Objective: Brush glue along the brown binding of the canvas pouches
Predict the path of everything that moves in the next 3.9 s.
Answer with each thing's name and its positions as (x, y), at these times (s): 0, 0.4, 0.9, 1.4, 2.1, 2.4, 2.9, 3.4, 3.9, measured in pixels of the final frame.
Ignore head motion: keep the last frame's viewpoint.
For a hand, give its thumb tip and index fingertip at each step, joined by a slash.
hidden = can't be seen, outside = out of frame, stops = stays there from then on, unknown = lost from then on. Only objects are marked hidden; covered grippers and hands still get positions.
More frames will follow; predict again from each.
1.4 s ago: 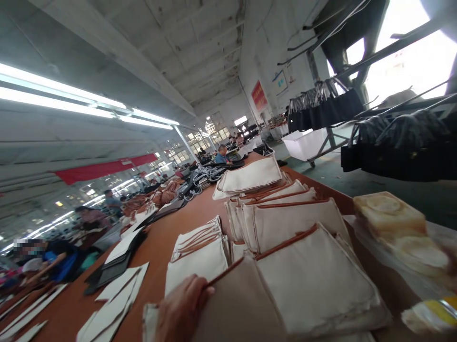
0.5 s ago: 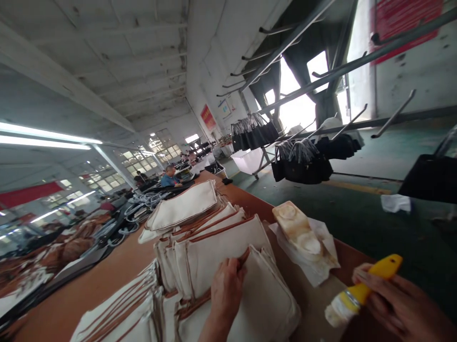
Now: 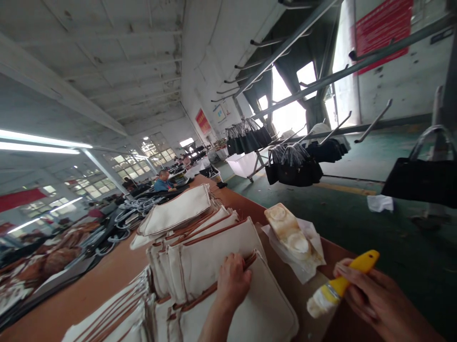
yellow-handled glue brush: (327, 270) (317, 260) (290, 259) (305, 247) (325, 246) (369, 239) (326, 284) (330, 283) (333, 283)
canvas pouch with brown binding: (246, 306) (251, 308) (262, 322) (270, 333) outside outside outside outside outside
left hand: (246, 273)/(246, 270) (249, 277)/(252, 274) (270, 300)/(275, 306) (281, 315)/(278, 322) (275, 305)/(266, 320) (180, 304)/outside outside outside outside/(247, 339)

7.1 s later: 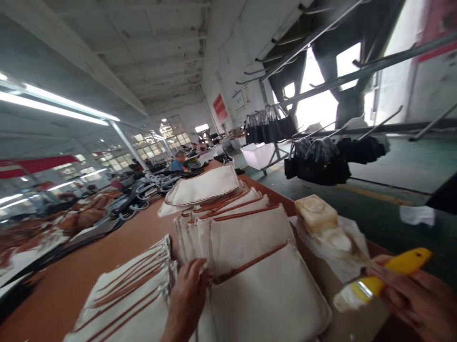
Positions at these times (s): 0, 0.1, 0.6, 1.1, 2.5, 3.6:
yellow-handled glue brush: (378, 282) (387, 270) (361, 225) (387, 254) (399, 269) (390, 271)
canvas pouch with brown binding: (266, 299) (266, 299) (301, 282) (310, 294) outside (331, 328)
left hand: (207, 273)/(207, 265) (247, 266)/(248, 262) (282, 257)/(280, 257) (288, 270)/(289, 271) (341, 326)/(333, 337) (300, 278)/(294, 279)
right hand: (384, 268)/(378, 273) (389, 259)/(383, 265) (354, 225)/(352, 231) (381, 255)/(368, 253) (392, 250)/(397, 268) (390, 255)/(400, 274)

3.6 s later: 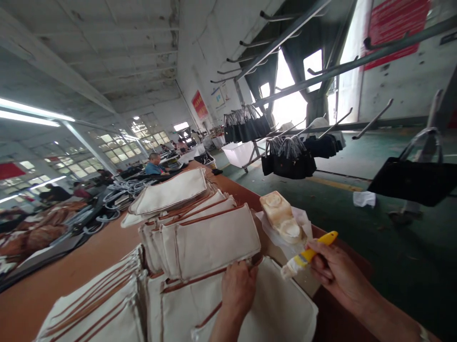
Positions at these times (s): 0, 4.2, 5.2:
yellow-handled glue brush: (308, 255) (331, 270) (319, 266)
canvas pouch with brown binding: (214, 242) (224, 238) (238, 303)
left hand: (253, 270)/(250, 272) (220, 227)/(220, 232) (237, 266)/(234, 266)
right hand: (309, 242)/(316, 255) (328, 255)/(328, 270) (322, 253)/(323, 264)

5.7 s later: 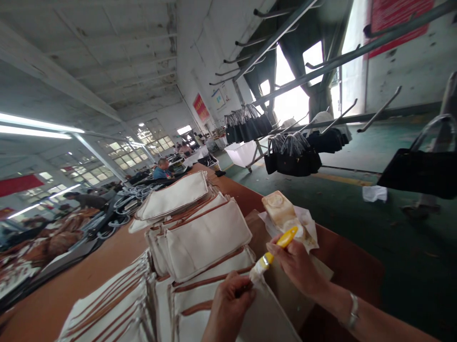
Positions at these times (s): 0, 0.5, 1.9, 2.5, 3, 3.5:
yellow-handled glue brush: (273, 254) (286, 245) (358, 228) (312, 254) (319, 258) (311, 273)
canvas pouch with brown binding: (253, 318) (262, 323) (272, 324) (278, 327) (294, 333) outside
left hand: (256, 294)/(257, 303) (261, 306)/(258, 311) unknown
right hand: (269, 244)/(274, 250) (278, 242)/(283, 246) (358, 218)/(370, 234) (309, 243)/(314, 251) (317, 246)/(320, 253) (307, 257)/(310, 263)

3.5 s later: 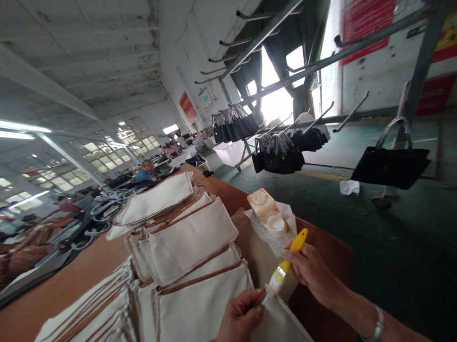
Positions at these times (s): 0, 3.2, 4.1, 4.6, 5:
yellow-handled glue brush: (286, 264) hidden hidden (297, 215) (284, 212)
canvas pouch with brown binding: (271, 328) outside outside hidden hidden
canvas pouch with brown binding: (196, 306) (196, 306) (196, 306) (204, 290) (229, 275)
left hand: (265, 311)/(270, 305) outside unknown

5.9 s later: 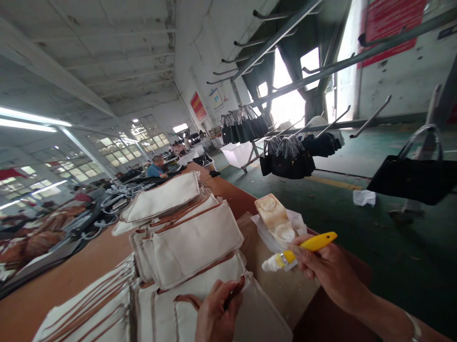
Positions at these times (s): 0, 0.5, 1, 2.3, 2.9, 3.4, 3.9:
yellow-handled glue brush: (298, 252) (285, 272) (286, 276) (340, 253) (294, 269) (267, 264) (281, 255)
canvas pouch with brown binding: (243, 315) (250, 330) outside (230, 318) (233, 313) (260, 330) (268, 339)
left hand: (239, 294)/(242, 288) (250, 306)/(252, 305) (262, 335)/(263, 331) (200, 328)/outside (224, 273)/(225, 283) (246, 304)/(250, 300) (255, 323)/(252, 335)
right hand: (295, 249)/(291, 252) (281, 266)/(282, 270) (283, 259)/(286, 267) (340, 239)/(346, 250) (293, 255)/(303, 270) (263, 252)/(268, 257) (271, 252)/(276, 257)

